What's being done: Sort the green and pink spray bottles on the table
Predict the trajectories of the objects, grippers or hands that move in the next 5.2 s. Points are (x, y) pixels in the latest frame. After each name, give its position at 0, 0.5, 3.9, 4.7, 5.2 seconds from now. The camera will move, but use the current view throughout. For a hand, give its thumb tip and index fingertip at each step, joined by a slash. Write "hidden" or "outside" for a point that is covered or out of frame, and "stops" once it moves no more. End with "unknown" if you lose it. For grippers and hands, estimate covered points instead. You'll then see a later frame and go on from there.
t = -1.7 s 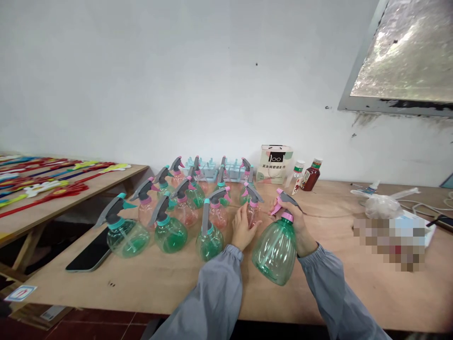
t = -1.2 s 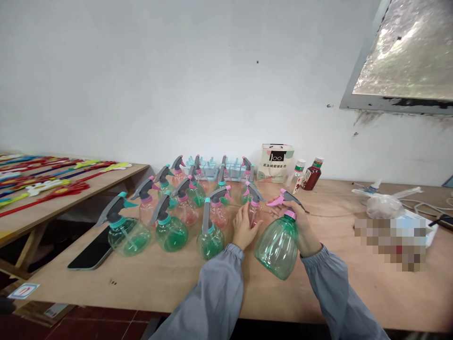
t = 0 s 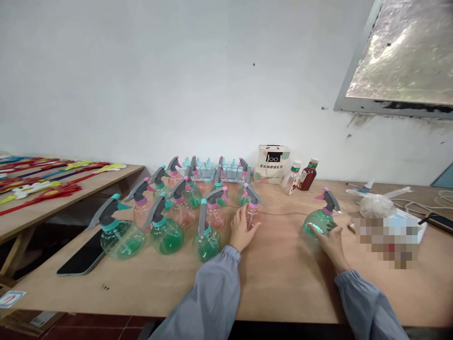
green spray bottle with pink trigger: (320, 221) (323, 193) (319, 192) stops
pink spray bottle: (252, 212) (256, 215) (271, 241) (344, 219) (333, 206)
green spray bottle with teal trigger: (243, 195) (243, 195) (251, 207) stops
right hand: (309, 223)/(330, 219) (312, 193)/(327, 198) (278, 213)/(274, 211) (331, 204)/(351, 206) (321, 194)/(341, 195)

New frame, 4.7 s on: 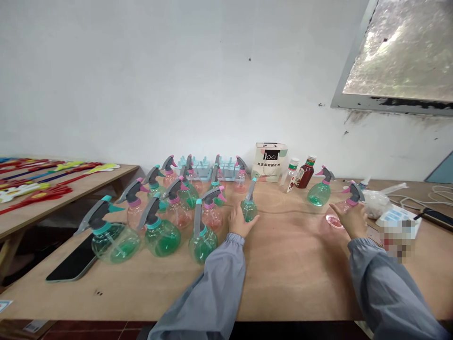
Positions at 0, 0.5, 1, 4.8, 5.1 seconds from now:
pink spray bottle: (341, 215) (330, 202) stops
green spray bottle with teal trigger: (248, 206) (248, 206) (260, 212) (246, 239) (308, 233)
pink spray bottle: (240, 180) (240, 180) (240, 180) hidden (244, 211)
left hand: (255, 216)/(241, 199) (256, 216)/(240, 200) (266, 221)/(254, 205) unknown
right hand: (328, 201)/(348, 202) (318, 192)/(338, 192) (282, 213)/(293, 197) (267, 205)/(251, 204) (323, 216)/(318, 211)

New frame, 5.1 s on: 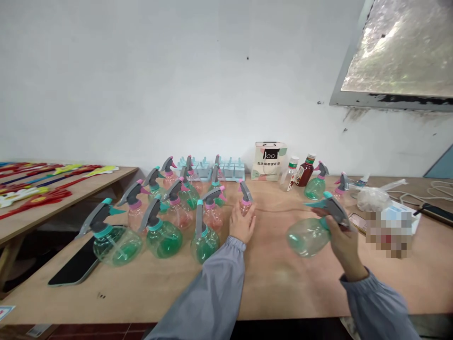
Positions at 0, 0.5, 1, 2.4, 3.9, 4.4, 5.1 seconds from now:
green spray bottle with teal trigger: (311, 232) (357, 222) (354, 218) stops
pink spray bottle: (246, 211) (246, 210) (249, 210) (264, 233) (348, 252) (378, 242) (381, 244)
green spray bottle with teal trigger: (205, 242) (205, 242) (205, 242) (224, 239) (229, 235) (228, 235) (247, 238)
left hand: (252, 217)/(253, 204) (252, 217)/(253, 204) (258, 224)/(259, 208) (230, 249)/(221, 224) (234, 242)/(222, 220) (234, 242)/(223, 220) (252, 252)/(240, 223)
right hand: (325, 214)/(320, 209) (358, 202)/(359, 202) (356, 217)/(381, 212) (265, 195)/(260, 197) (350, 223)/(355, 224) (380, 218)/(405, 216) (252, 229)/(262, 202)

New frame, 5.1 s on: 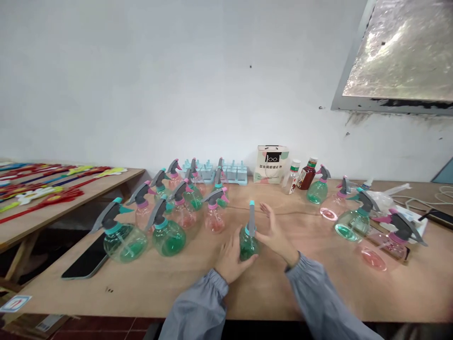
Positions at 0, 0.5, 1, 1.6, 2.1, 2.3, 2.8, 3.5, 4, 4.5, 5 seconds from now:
green spray bottle with teal trigger: (248, 240) (254, 233) (254, 232) (248, 234) (249, 233) (261, 228) (297, 218) (301, 193) (298, 190) stops
pink spray bottle: (214, 216) (214, 216) (216, 214) (219, 216) (219, 216) (219, 216) (218, 215) (219, 216) (223, 218) (245, 227) (257, 229)
left hand: (253, 253)/(242, 225) (220, 216)/(209, 208) (226, 217)/(213, 203) (228, 218)/(216, 203) (228, 219)/(216, 203) (228, 219)/(216, 203) (228, 219)/(216, 204) (228, 220)/(215, 205) (228, 221)/(219, 205) (249, 237)/(239, 218) (226, 197)/(211, 185)
right hand: (254, 230)/(263, 204) (253, 208)/(247, 201) (258, 201)/(252, 197) (255, 206)/(248, 202) (258, 202)/(254, 197) (263, 203)/(263, 199) (294, 204)/(300, 201) (295, 195)/(313, 194) (287, 197)/(303, 195) (236, 215)/(249, 197) (262, 200)/(259, 197)

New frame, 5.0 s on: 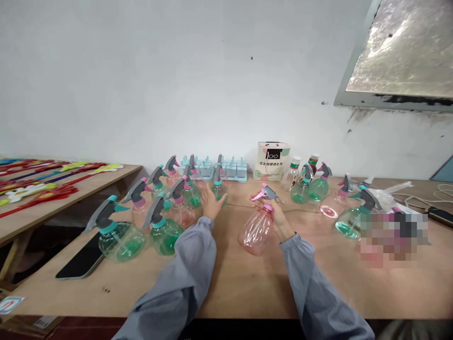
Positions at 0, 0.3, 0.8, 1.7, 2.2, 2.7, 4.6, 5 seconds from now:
pink spray bottle: (257, 228) (252, 219) (249, 226) (251, 225) (257, 218) (308, 207) (312, 204) (312, 204)
green spray bottle with teal trigger: (218, 190) (225, 201) (224, 206) (225, 206) (225, 206) (226, 205) (256, 218) (256, 219)
pink spray bottle: (220, 169) (220, 169) (220, 169) (220, 169) (220, 169) (220, 169) (220, 174) (222, 200)
left hand: (225, 195)/(210, 183) (225, 209)/(217, 196) (226, 213)/(218, 198) (226, 213)/(218, 198) (226, 213)/(218, 198) (226, 213)/(218, 198) (227, 178)/(227, 171) (231, 206)/(232, 198)
right hand: (263, 199)/(259, 195) (256, 192)/(255, 190) (253, 192)/(254, 198) (256, 196)/(256, 194) (262, 188)/(262, 190) (309, 182)/(314, 188) (250, 201)/(250, 192) (256, 193)/(252, 187)

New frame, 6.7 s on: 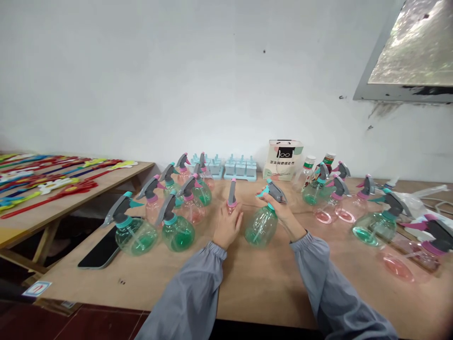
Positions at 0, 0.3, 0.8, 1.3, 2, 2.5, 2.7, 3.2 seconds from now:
green spray bottle with teal trigger: (262, 223) (289, 230) (349, 228) stops
pink spray bottle: (231, 210) (230, 209) (231, 210) (238, 212) (266, 222) (269, 233) (266, 230) (260, 229)
green spray bottle with teal trigger: (178, 230) (178, 230) (178, 230) (178, 230) (178, 230) (220, 211) (229, 207) (229, 205)
left hand: (240, 214)/(241, 204) (240, 214)/(241, 204) (240, 214)/(241, 204) (248, 219)/(250, 206) (201, 228)/(196, 216) unknown
right hand: (263, 193)/(262, 192) (289, 200)/(289, 202) (352, 203)/(358, 206) (354, 216)/(372, 209) (264, 197)/(263, 188) (266, 201)/(259, 200) (267, 200)/(262, 199) (266, 201)/(264, 198)

